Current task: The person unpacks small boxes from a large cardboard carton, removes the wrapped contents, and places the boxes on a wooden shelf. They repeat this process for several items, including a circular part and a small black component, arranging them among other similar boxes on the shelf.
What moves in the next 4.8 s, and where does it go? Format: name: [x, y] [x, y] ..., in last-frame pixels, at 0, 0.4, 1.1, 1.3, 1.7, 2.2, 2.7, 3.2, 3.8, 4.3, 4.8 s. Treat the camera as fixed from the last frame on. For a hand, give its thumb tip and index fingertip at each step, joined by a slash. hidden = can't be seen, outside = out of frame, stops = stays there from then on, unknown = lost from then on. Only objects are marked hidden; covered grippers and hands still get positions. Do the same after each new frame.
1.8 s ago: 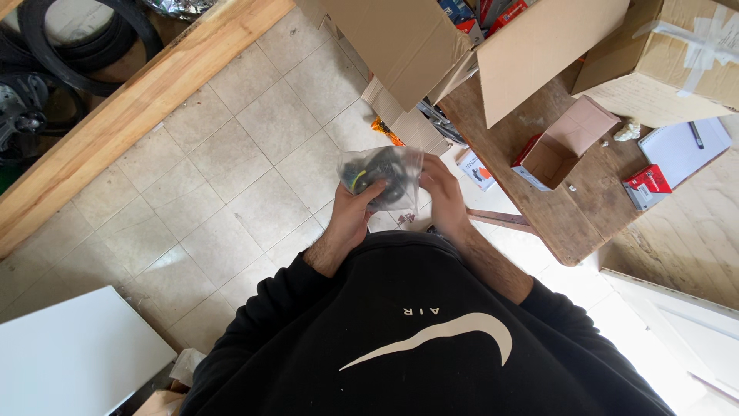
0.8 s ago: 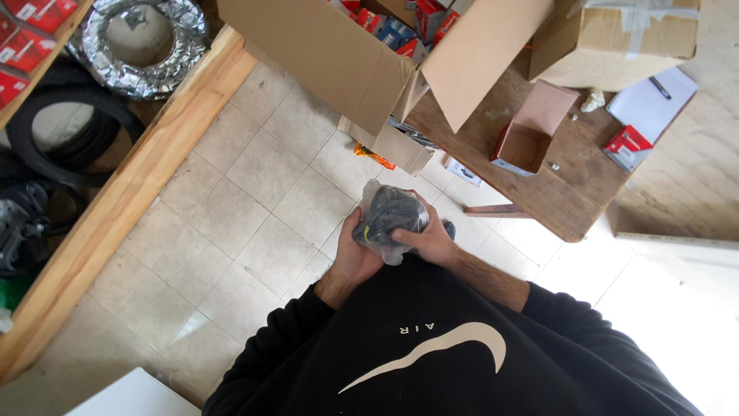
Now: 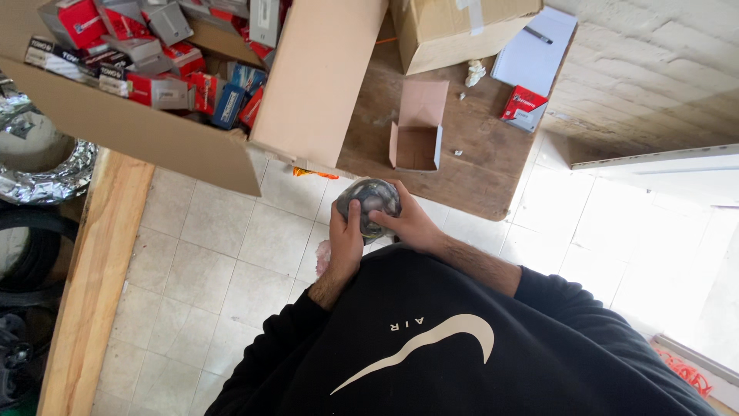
round dark part in clear plastic bag: [369, 206] [419, 132] [413, 148] [413, 147] [411, 147] [424, 147] hidden hidden hidden hidden hidden
square red and gray Catimoto box: [416, 144] [416, 144] [416, 147] [416, 148] [417, 147] [418, 144] [423, 143] [440, 134] [373, 173] [213, 285] [76, 395]
left hand: [354, 204]/[354, 205] [392, 161]/[376, 149] [391, 151]/[387, 150] [393, 153]/[388, 150] [395, 153]/[392, 148] [406, 155]/[411, 139] [413, 143]/[402, 123] [412, 133]/[409, 115] [359, 190]/[330, 163] [220, 321]/[150, 291] [94, 414]/outside
right hand: [370, 214]/[378, 183] [425, 127]/[432, 117] [414, 142]/[423, 130] [421, 157]/[425, 130] [422, 147]/[419, 132] [452, 136]/[466, 126] [429, 156]/[447, 135] [464, 136]/[451, 113] [393, 165]/[375, 166] [237, 292]/[222, 224] [99, 397]/[73, 341]

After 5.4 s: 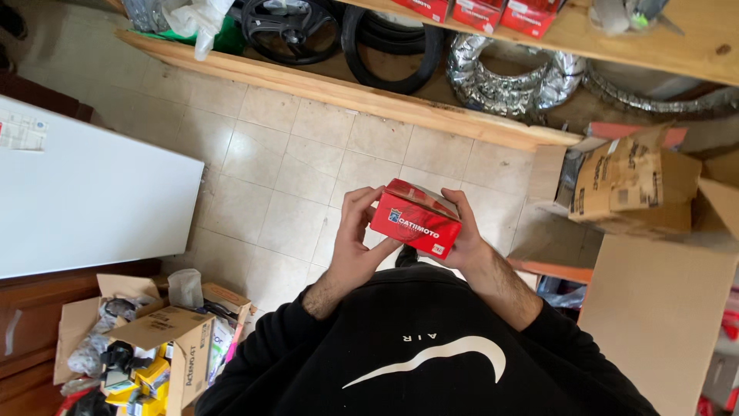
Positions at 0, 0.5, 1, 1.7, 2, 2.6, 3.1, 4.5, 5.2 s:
square red and gray Catimoto box: [416, 218] [362, 106] [224, 35] outside outside outside outside hidden hidden
left hand: [408, 236]/[384, 185] [347, 117]/[320, 92] [195, 40]/[200, 27] outside outside outside outside outside [432, 167]/[421, 170]
right hand: [444, 192]/[411, 204] [403, 89]/[383, 84] [241, 39]/[257, 3] outside outside outside outside outside [261, 98]/[263, 118]

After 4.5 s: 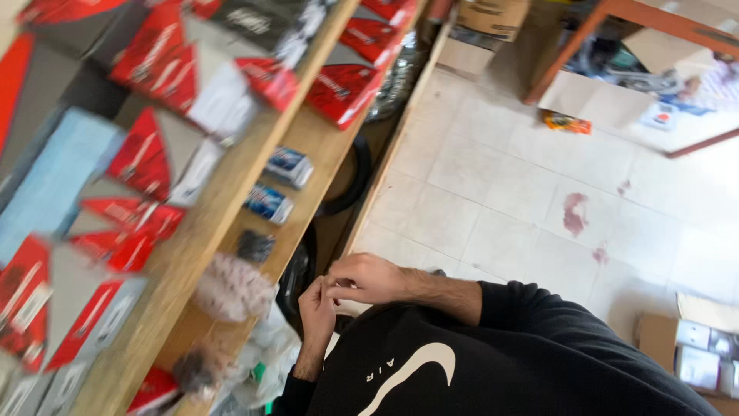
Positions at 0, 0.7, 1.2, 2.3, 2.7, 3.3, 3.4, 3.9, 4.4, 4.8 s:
left hand: [327, 275]/[338, 295] [528, 108]/[531, 117] [524, 153]/[512, 161] outside outside outside outside outside outside outside
right hand: [326, 293]/[334, 290] [485, 238]/[499, 244] [648, 142]/[640, 148] outside outside outside outside outside outside outside

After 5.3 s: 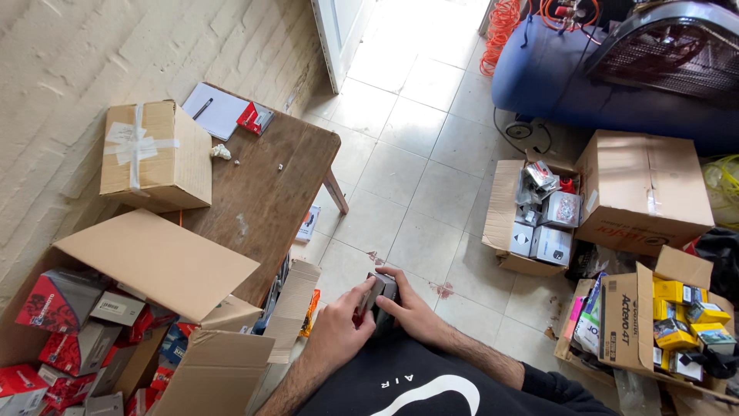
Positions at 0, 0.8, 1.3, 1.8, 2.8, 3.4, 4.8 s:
slim red and gray box with barcode label: [376, 298] [294, 208] [246, 187] [258, 167] [244, 182] [226, 172] [279, 198]
black component with coiled cable: hidden [287, 209] [239, 181] [246, 168] [230, 171] [230, 152] [256, 139]
left hand: [370, 317]/[374, 280] [278, 224]/[272, 192] [215, 197]/[219, 189] [253, 172]/[240, 174] [235, 178]/[226, 181] [223, 164]/[202, 160] [280, 198]/[283, 218]
right hand: [379, 296]/[379, 271] [296, 195]/[300, 179] [261, 162]/[250, 167] [251, 161]/[247, 155] [244, 153]/[222, 153] [235, 166]/[214, 159] [252, 145]/[249, 146]

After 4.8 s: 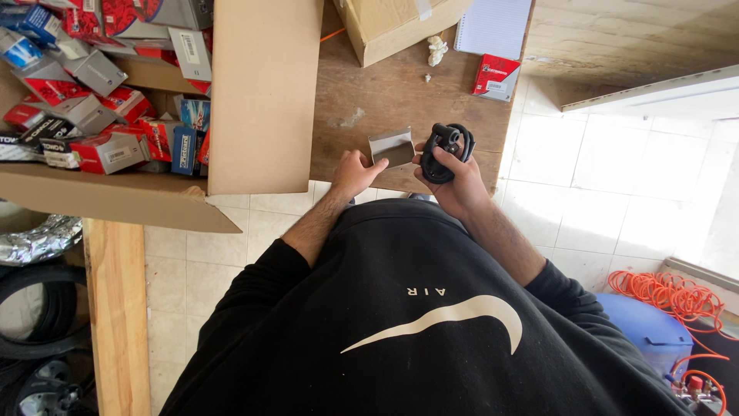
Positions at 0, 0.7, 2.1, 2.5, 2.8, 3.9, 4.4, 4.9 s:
slim red and gray box with barcode label: [391, 151] [389, 181] [364, 177] [338, 177] [329, 179] [280, 272] [202, 373] outside
black component with coiled cable: [446, 153] [384, 174] [370, 181] [338, 182] [330, 179] hidden hidden hidden
left hand: [390, 163]/[369, 167] [367, 171]/[372, 159] [352, 178]/[355, 167] [329, 185]/[328, 161] [337, 205]/[321, 154] [282, 276]/[259, 258] [206, 398]/[164, 390] outside
right hand: [435, 151]/[434, 143] [388, 178]/[391, 157] [404, 169]/[385, 151] [352, 175]/[349, 152] [348, 181]/[341, 143] [288, 263]/[263, 233] [204, 358]/[198, 346] outside

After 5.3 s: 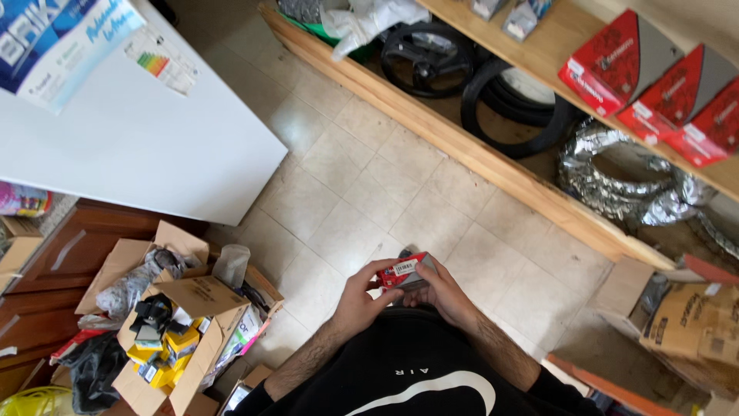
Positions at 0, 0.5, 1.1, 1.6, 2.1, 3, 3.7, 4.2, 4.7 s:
slim red and gray box with barcode label: [404, 273] [389, 144] outside outside outside hidden hidden hidden hidden
left hand: [404, 294]/[400, 263] [382, 147]/[374, 127] outside outside outside [395, 29]/[392, 32] [466, 187]/[467, 182] [546, 266]/[542, 261] [658, 403]/[649, 384]
right hand: [419, 263]/[414, 252] [403, 141]/[400, 130] [367, 1]/[370, 3] outside outside [376, 160]/[365, 181] [355, 257]/[352, 261] [415, 336]/[403, 333] outside

